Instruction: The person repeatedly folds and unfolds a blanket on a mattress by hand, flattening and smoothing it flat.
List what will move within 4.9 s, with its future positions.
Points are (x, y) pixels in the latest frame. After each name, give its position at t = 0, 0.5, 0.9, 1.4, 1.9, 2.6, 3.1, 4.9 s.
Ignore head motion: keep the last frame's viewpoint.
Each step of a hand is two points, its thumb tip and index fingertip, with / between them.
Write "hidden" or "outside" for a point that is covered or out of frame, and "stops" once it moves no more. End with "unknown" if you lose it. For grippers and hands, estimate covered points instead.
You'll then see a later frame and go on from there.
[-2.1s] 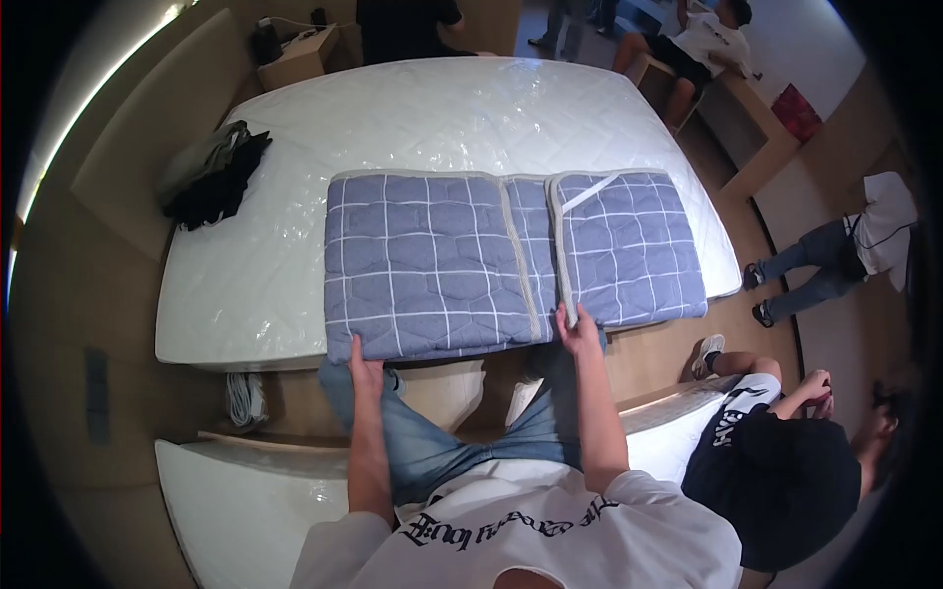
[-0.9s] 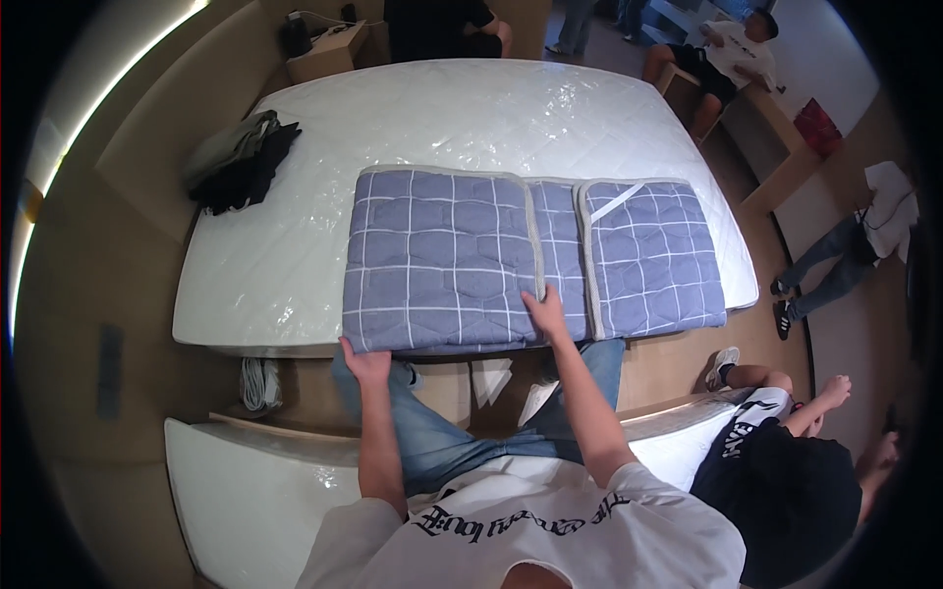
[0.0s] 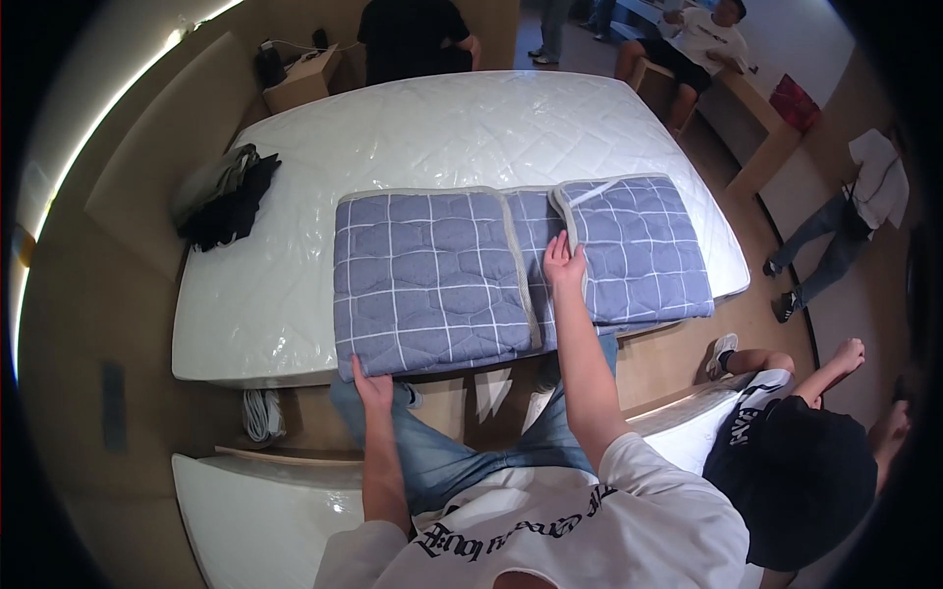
blue checked quilted blanket: (520, 272) (525, 268) (522, 269) (514, 273) (527, 269) (529, 270) (544, 255) (636, 238)
left hand: (352, 356)/(363, 345) (350, 350)/(360, 338) (358, 357)/(365, 346) (355, 356)/(360, 343) (368, 342)/(374, 330) (375, 343)/(351, 325) (365, 269)/(327, 257) (559, 313)/(530, 306)
right hand: (584, 248)/(569, 238) (592, 291)/(565, 284) (558, 317)/(545, 317) (624, 562)/(635, 528) (484, 499)/(416, 477) (487, 299)/(504, 272) (514, 276)/(527, 247) (706, 259)/(712, 248)

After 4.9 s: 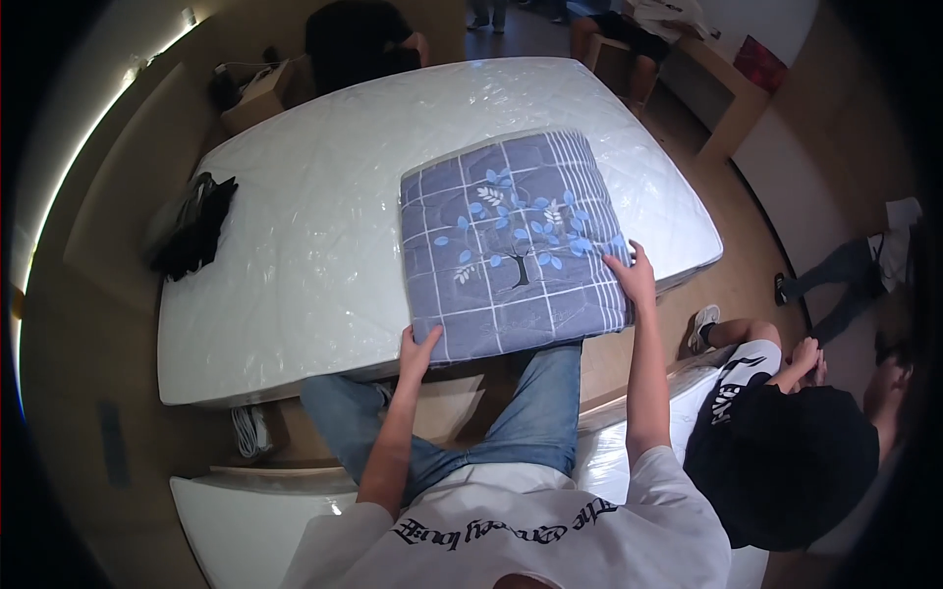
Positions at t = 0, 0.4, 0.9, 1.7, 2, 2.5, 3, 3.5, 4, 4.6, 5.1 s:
blue checked quilted blanket: (514, 244) (511, 259) (416, 277) (415, 266) (418, 269) (417, 268) (418, 261) (420, 263) (440, 234) (442, 236) (460, 246)
left hand: (432, 330)/(412, 323) (427, 284)/(410, 278) (338, 311)/(312, 310) (495, 313)/(482, 273) (530, 306)/(522, 269) (451, 250)/(445, 222) (384, 239)/(361, 216) (337, 291)/(323, 280) (359, 258)/(342, 258) (367, 310)/(355, 295) (378, 328)/(373, 317)
right hand: (606, 260)/(621, 244) (613, 277)/(612, 272) (518, 276)/(535, 260) (445, 172)/(456, 153) (449, 174)/(462, 156) (470, 202)/(486, 180) (480, 230)/(498, 206) (513, 247)/(520, 236) (527, 227)/(548, 224) (540, 273)/(563, 281) (553, 294)/(563, 304)

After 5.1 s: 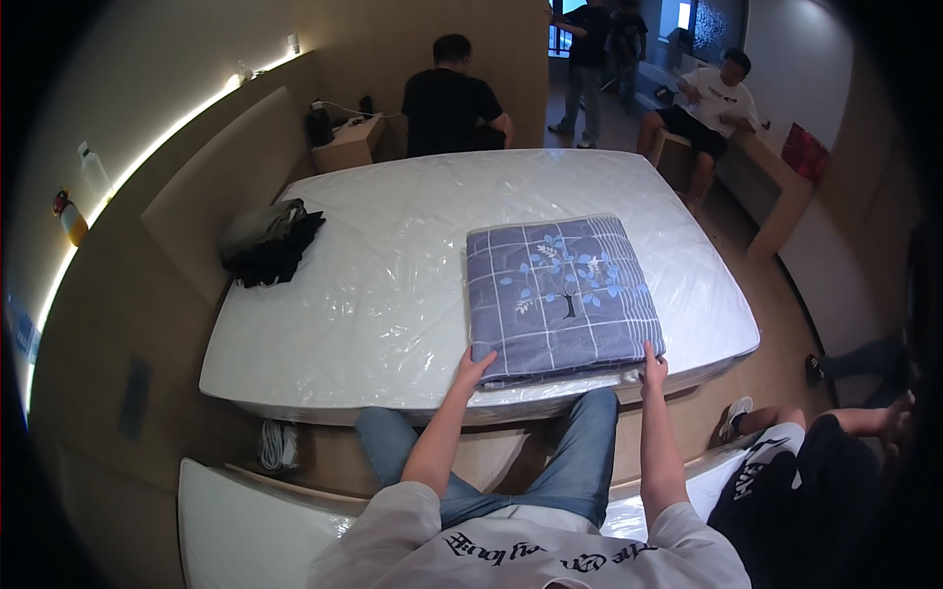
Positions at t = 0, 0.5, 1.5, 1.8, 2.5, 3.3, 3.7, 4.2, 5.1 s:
blue checked quilted blanket: (560, 294) (532, 292) (426, 309) (402, 308) (400, 301) (489, 261) (520, 260) (526, 266) (488, 277)
left hand: (488, 353)/(477, 345) (453, 420)/(441, 403) (388, 366)/(399, 369) (328, 318)/(337, 309) (366, 334)/(349, 320) (449, 322)/(435, 301) (453, 321)/(441, 300) (465, 307)/(453, 289) (512, 313)/(515, 306)
right hand: (640, 341)/(644, 351) (595, 280)/(615, 271) (527, 420)/(526, 415) (507, 433)/(509, 427) (483, 364)/(476, 367) (621, 248)/(600, 246) (723, 216)/(720, 220) (639, 283)/(652, 276) (635, 292)/(650, 283)

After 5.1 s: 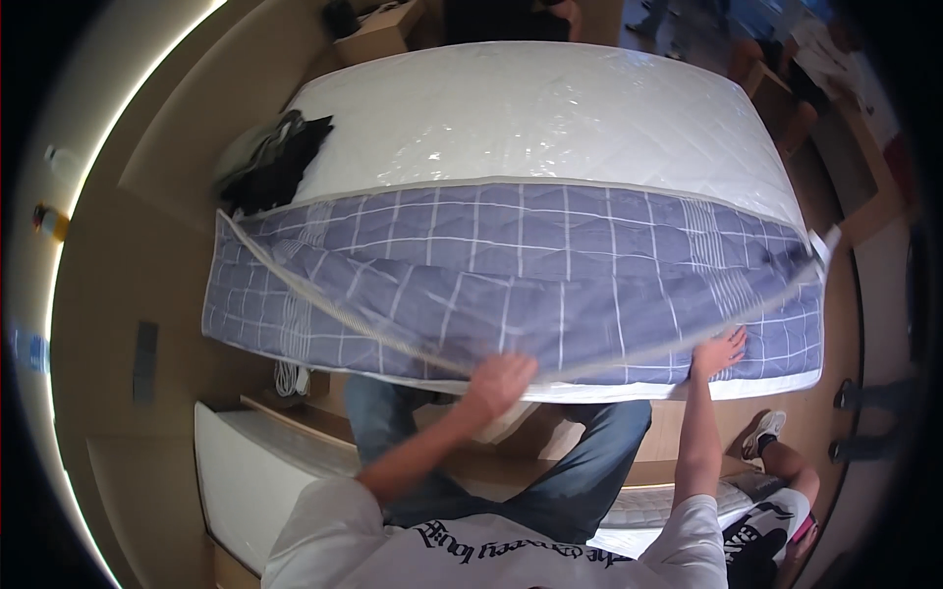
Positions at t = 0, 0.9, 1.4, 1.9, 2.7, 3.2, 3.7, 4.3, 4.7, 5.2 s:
blue checked quilted blanket: (508, 283) (379, 359) (365, 448) (408, 459) (312, 523) (414, 500) (358, 588) (354, 501) (326, 559) (366, 507)
left hand: (522, 372)/(527, 365) (226, 329)/(233, 331) (206, 469)/(208, 454) (182, 380)/(192, 370) (140, 455)/(146, 437) (219, 500)/(226, 487) (161, 476)/(168, 463) (171, 468)/(173, 463) (119, 419)/(128, 413) (150, 443)/(160, 437)
right hand: (714, 331)/(735, 324) (736, 456)/(729, 441) (766, 571)/(769, 560) (774, 488)/(766, 475) unknown

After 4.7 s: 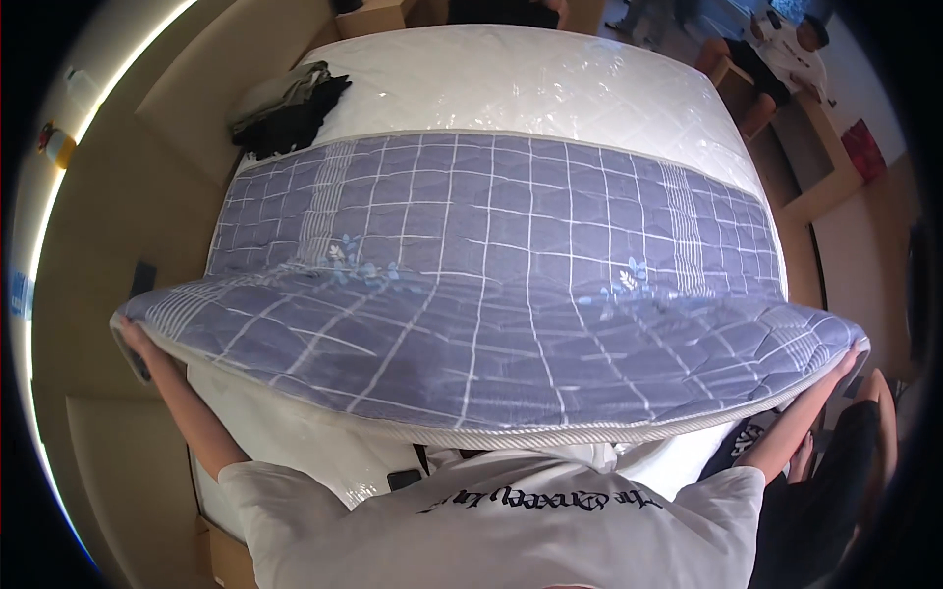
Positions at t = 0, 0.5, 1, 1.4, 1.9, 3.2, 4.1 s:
blue checked quilted blanket: (498, 283) (511, 260) (498, 157) (500, 170) (518, 160) (527, 161) (599, 185)
left hand: (125, 314)/(135, 311) (156, 350)/(167, 346) (206, 186)/(204, 188) (347, 144)/(344, 133) (389, 117)/(389, 113) (408, 114)/(405, 110) (620, 218)/(622, 195)
right hand: (849, 330)/(841, 323) (836, 354)/(825, 350) (788, 200)/(788, 203) (691, 176)/(692, 165) (669, 160)/(666, 148) (652, 149)/(661, 141) (703, 240)/(718, 239)

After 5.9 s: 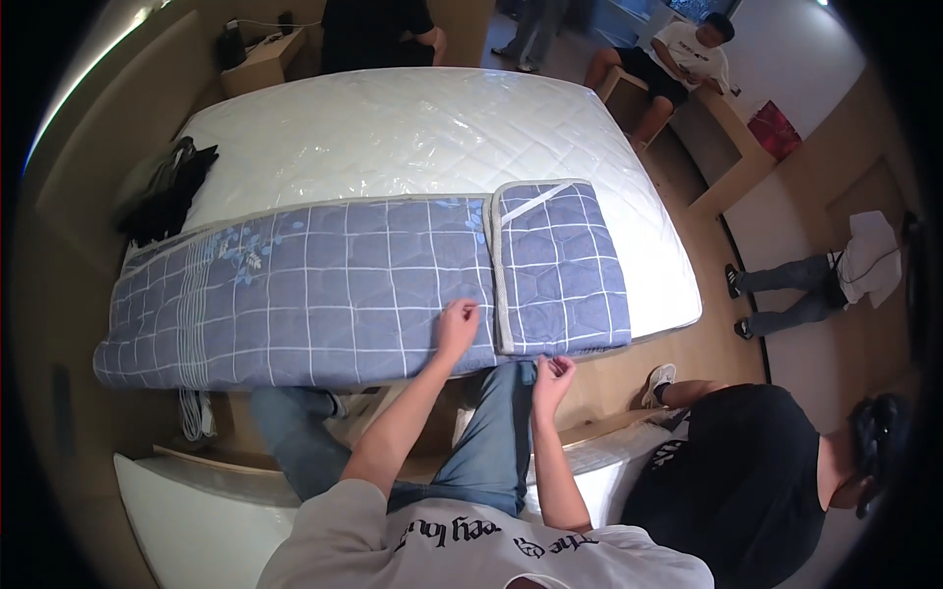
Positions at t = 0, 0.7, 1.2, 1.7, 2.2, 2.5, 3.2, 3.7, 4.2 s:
blue checked quilted blanket: (390, 289) (366, 300) (375, 292) (370, 292) (375, 285) (381, 292) (364, 257) (360, 247) (350, 252)
left hand: (482, 312)/(476, 305) (492, 328)/(479, 318) (481, 271)/(472, 273) (429, 256)/(420, 250) (402, 264)/(386, 247) (422, 289)/(407, 261) (424, 285)/(423, 255) (424, 269)/(424, 240) (418, 278)/(416, 249)
right hand: (535, 358)/(548, 352) (521, 357)/(516, 359) (505, 367)/(504, 364) (460, 371)/(457, 371) (445, 376)/(439, 381) (559, 331)/(573, 314) (518, 188)/(535, 169) (496, 184)/(512, 171) (502, 286)/(519, 266)

